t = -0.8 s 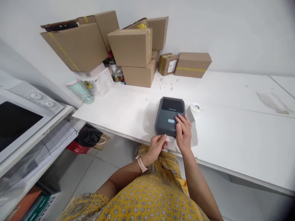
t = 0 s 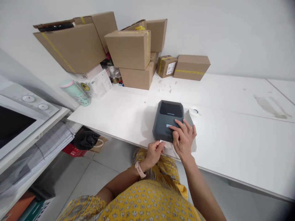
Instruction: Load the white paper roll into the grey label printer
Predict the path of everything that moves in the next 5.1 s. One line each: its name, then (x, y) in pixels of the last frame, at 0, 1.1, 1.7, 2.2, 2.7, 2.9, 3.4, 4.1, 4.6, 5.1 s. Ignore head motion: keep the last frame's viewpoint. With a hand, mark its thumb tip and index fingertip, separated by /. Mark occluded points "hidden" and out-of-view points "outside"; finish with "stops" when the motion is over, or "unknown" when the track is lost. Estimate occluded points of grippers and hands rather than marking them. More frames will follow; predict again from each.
grey label printer: (168, 121) (169, 124) (170, 119) (170, 115) (171, 113) stops
small white paper roll: hidden hidden (167, 122) (167, 122) (167, 121) (166, 121) (204, 120) (202, 134) stops
large white paper roll: (195, 115) (195, 115) (195, 115) (195, 115) (195, 115) (195, 115) (195, 115) (195, 115) (194, 116) (177, 113)
left hand: (164, 142)/(162, 152) (154, 131)/(154, 122) (160, 121)/(158, 113) (161, 126)/(158, 115) (161, 120)/(158, 109) (159, 120)/(157, 108) (156, 118)/(156, 109) stops
right hand: (176, 131)/(169, 128) (180, 132)/(171, 125) (182, 85)/(187, 70) (182, 75)/(193, 57) (163, 115)/(162, 110) (161, 111)/(161, 106) (201, 124)/(197, 114) (206, 138)/(208, 128) (191, 119)/(192, 110) (179, 118)/(176, 106)

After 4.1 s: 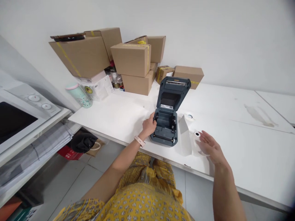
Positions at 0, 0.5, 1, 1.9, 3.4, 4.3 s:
large white paper roll: (189, 120) (189, 120) (172, 116) (164, 121) stops
left hand: (154, 121)/(155, 113) (154, 121)/(154, 113) (154, 121)/(155, 114) (154, 121)/(155, 114) (159, 129)/(154, 122) (162, 132)/(156, 123)
right hand: (199, 141)/(202, 132) (186, 123)/(188, 115) (174, 121)/(172, 110) (161, 120)/(159, 114) (157, 147)/(154, 134) (179, 76)/(177, 75)

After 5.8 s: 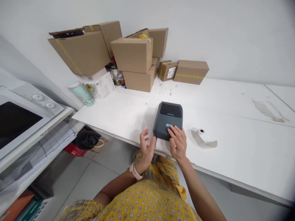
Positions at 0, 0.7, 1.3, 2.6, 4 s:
grey label printer: (168, 121) (171, 119) (169, 122) (168, 120) (170, 112)
left hand: (154, 136)/(148, 129) (185, 122)/(185, 108) (158, 137)/(157, 139) (142, 135)/(146, 137) (157, 119)/(158, 117)
right hand: (172, 138)/(169, 128) (173, 138)/(170, 130) (178, 139)/(174, 128) (172, 129)/(168, 126) (186, 78)/(198, 67)

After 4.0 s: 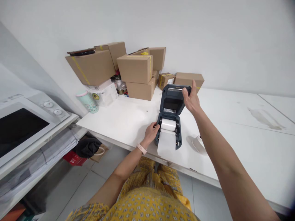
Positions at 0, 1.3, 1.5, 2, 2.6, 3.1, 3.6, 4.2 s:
small white paper roll: (200, 141) (200, 141) (200, 141) (200, 141) (203, 135) (171, 127) (172, 128) (165, 127)
large white paper roll: (168, 125) (190, 125) (194, 125) (188, 125) stops

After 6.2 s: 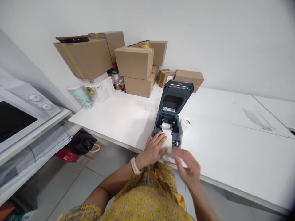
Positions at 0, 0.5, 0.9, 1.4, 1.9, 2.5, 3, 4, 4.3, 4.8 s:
grey label printer: (170, 117) (170, 118) (169, 125) (168, 127) (169, 127) (167, 127) (168, 129) (168, 127) (168, 127) (170, 125)
left hand: (168, 148)/(169, 137) (162, 146)/(167, 145) (161, 147)/(166, 147) (163, 141)/(168, 137) (176, 125)/(180, 117) (161, 142)/(161, 148) (167, 146)/(168, 151) (153, 136)/(152, 130) (159, 139)/(154, 128) (157, 120)/(155, 114)

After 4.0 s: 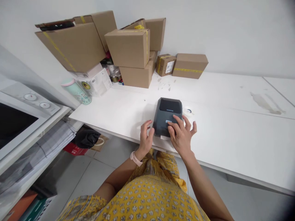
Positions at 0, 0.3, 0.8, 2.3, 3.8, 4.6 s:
grey label printer: (168, 117) (169, 118) (170, 115) (170, 110) stops
small white paper roll: (166, 118) (166, 118) (166, 118) (166, 118) (176, 113) (202, 119)
left hand: (152, 128)/(152, 121) (159, 131)/(153, 120) (156, 111)/(154, 105) (161, 116)/(156, 106) (158, 116)/(159, 106) (157, 115)/(157, 106)
right hand: (170, 127)/(168, 123) (173, 135)/(176, 124) (183, 104)/(195, 86) (172, 64)/(172, 64) (178, 117)/(177, 111) (198, 119)/(205, 115)

